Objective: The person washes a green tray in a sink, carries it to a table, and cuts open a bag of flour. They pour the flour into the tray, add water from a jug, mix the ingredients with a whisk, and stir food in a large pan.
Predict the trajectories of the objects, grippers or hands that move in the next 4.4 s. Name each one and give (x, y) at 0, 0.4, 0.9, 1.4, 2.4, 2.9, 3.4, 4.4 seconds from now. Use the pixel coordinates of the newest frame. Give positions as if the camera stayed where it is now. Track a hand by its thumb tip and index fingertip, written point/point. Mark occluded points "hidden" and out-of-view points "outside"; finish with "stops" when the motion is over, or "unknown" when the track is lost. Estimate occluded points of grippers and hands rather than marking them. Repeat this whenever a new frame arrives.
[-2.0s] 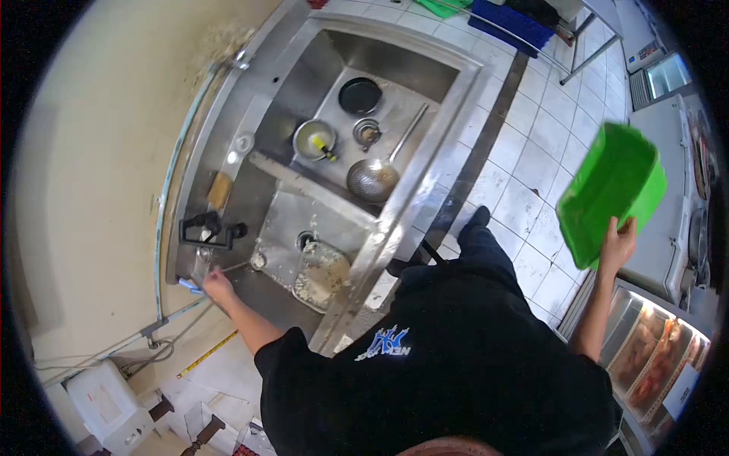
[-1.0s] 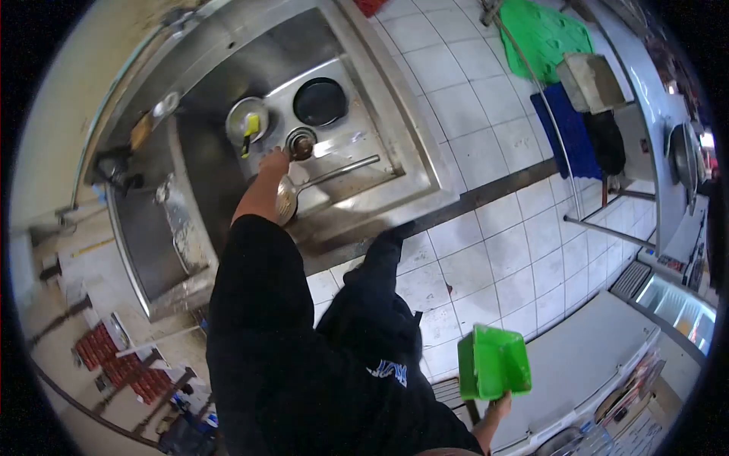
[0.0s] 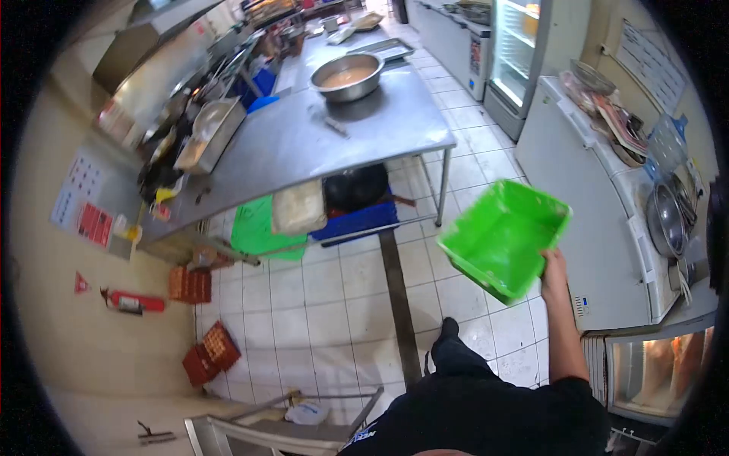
green plastic tray: (505, 239) (434, 119) (466, 93) (490, 65) (403, 16) (363, 30) stops
large kitchen knife: (280, 379) (258, 317) (359, 72) (429, 63) (380, 4) (375, 7) (360, 7) (362, 1)
plastic flour bag: hidden hidden hidden (345, 35) (345, 35) (345, 35) (345, 35) (344, 7)
left hand: (292, 431)/(285, 432) (285, 346)/(278, 347) (381, 88)/(376, 95) (444, 72)/(442, 75) (390, 6)/(387, 7) (388, 11)/(382, 13) (378, 4)/(373, 5) outside
right hand: (543, 250)/(539, 247) (458, 130)/(457, 132) (484, 105)/(486, 112) (496, 72)/(496, 74) (416, 14)/(413, 16) (367, 24)/(367, 28) (373, 5)/(373, 9) outside

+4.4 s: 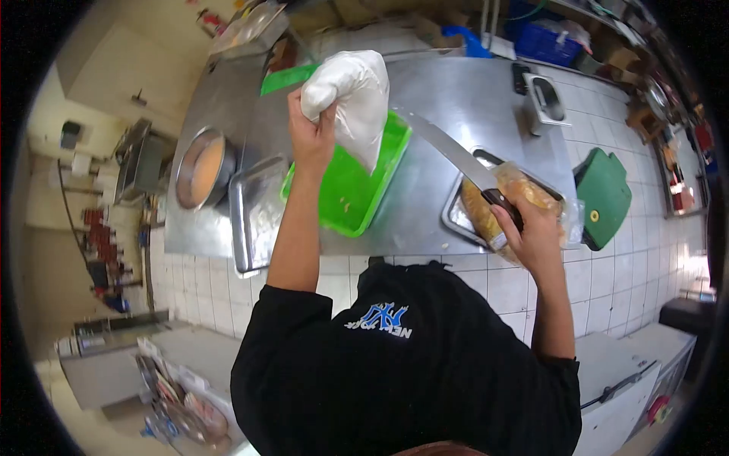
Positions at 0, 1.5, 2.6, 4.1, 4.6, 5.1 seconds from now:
large kitchen knife: (467, 166) (362, 162) (409, 185) (487, 185) (444, 111) (449, 118)
plastic flour bag: (355, 103) (336, 174) (373, 176) (368, 176) (371, 185) (368, 188)
left hand: (334, 98)/(318, 89) (312, 151)/(312, 146) (352, 206)/(342, 167) (340, 187)/(339, 168) (333, 192)/(348, 181) (339, 182)/(335, 168)
right hand: (499, 206)/(509, 200) (366, 168)/(383, 166) (428, 209)/(444, 201) (496, 217)/(484, 237) (453, 125)/(465, 126) (373, 153)/(381, 152)

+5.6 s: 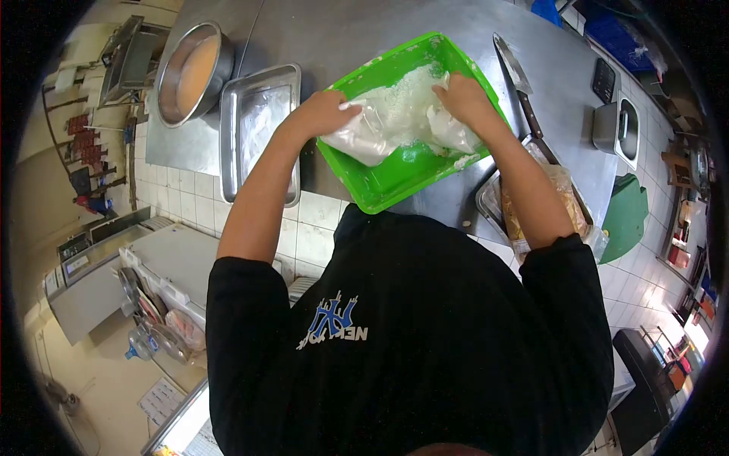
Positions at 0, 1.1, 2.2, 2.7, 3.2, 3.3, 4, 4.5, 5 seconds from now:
plastic flour bag: (393, 123) (388, 125) (388, 117) (412, 116) (404, 103) (376, 96) (458, 222) (620, 248) hidden
green trash bin lid: (624, 217) (624, 217) (624, 217) (624, 217) (624, 217) (624, 217) (601, 203) (626, 192) (597, 207)
left hand: (362, 110)/(343, 104) (366, 143)/(357, 137) (375, 130)/(385, 108) (406, 145)/(393, 113) (384, 112)/(378, 98) (365, 114)/(348, 104) (471, 247)/(443, 209) (619, 251)/(615, 245) (591, 299)/(588, 297)
right hand: (435, 87)/(451, 89) (445, 106)/(450, 107) (395, 123)/(386, 110) (425, 127)/(417, 117) (527, 270)/(540, 265) (593, 282)/(600, 277) (611, 255)/(601, 254) (662, 270)/(654, 269) (649, 296)/(647, 290)

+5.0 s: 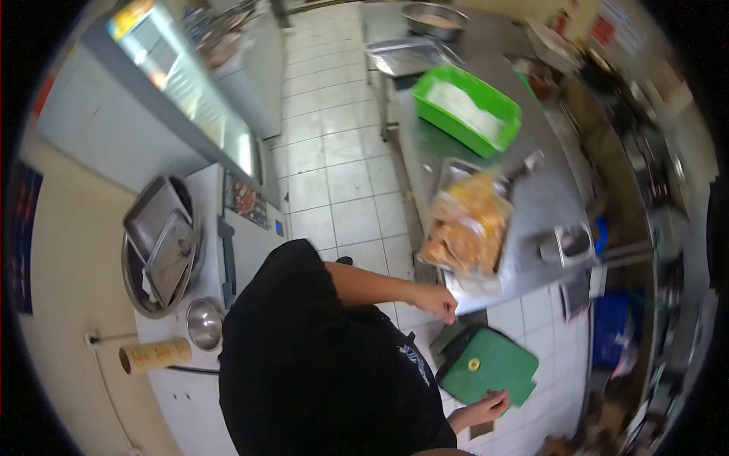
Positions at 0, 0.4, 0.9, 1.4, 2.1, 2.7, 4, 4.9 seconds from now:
large blue water jug: hidden hidden (197, 19) (197, 19) (196, 32) (197, 19) (282, 56) (308, 138)
left hand: (448, 322)/(446, 320) (308, 174)/(304, 146) (251, 71)/(249, 74) (246, 129)/(248, 132) (258, 72)/(260, 79) (284, 55)/(285, 60) (327, 24)/(319, 43) (355, 85)/(325, 87)
right hand: (504, 394)/(504, 391) (342, 139)/(346, 135) (366, 53)/(368, 55) (220, 4)/(218, 5) (180, 12)/(183, 11) outside outside (420, 92)/(428, 100)

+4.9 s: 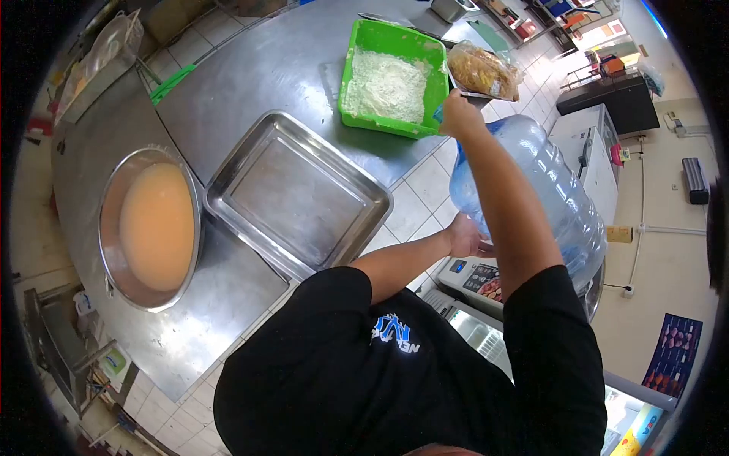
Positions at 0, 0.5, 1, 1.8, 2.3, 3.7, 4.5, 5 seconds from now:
large blue water jug: (533, 199) (551, 176) (561, 148) (581, 66) (569, 49) (516, 267) outside outside
left hand: (476, 199)/(503, 224) (497, 184)/(522, 201) (515, 172)/(540, 185) (571, 100)/(597, 106) (582, 80)/(613, 84) (283, 357)/(266, 348) (369, 433)/(376, 425) (366, 400)/(367, 390)
right hand: (446, 116)/(458, 102) (433, 110)/(436, 106) (435, 102)/(435, 96) (438, 69)/(435, 62) (448, 54)/(445, 49) (610, 295)/(626, 284) unknown

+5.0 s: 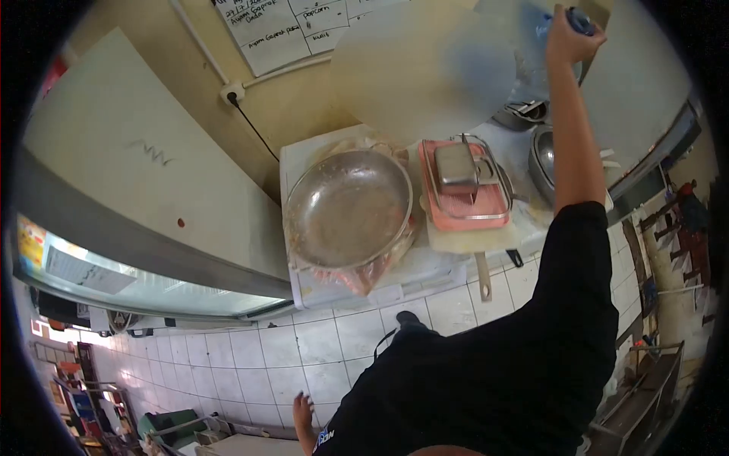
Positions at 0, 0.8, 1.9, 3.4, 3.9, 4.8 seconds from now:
large blue water jug: (490, 68) (466, 92) hidden hidden hidden hidden
left hand: (305, 396)/(304, 391) (326, 413)/(332, 413) (174, 382)/(177, 379) (112, 431)/(112, 428) (126, 439)/(128, 439) outside
right hand: (566, 6)/(590, 20) (474, 24)/(508, 30) (109, 396)/(110, 400) (103, 390)/(104, 389) (111, 382)/(112, 380) outside

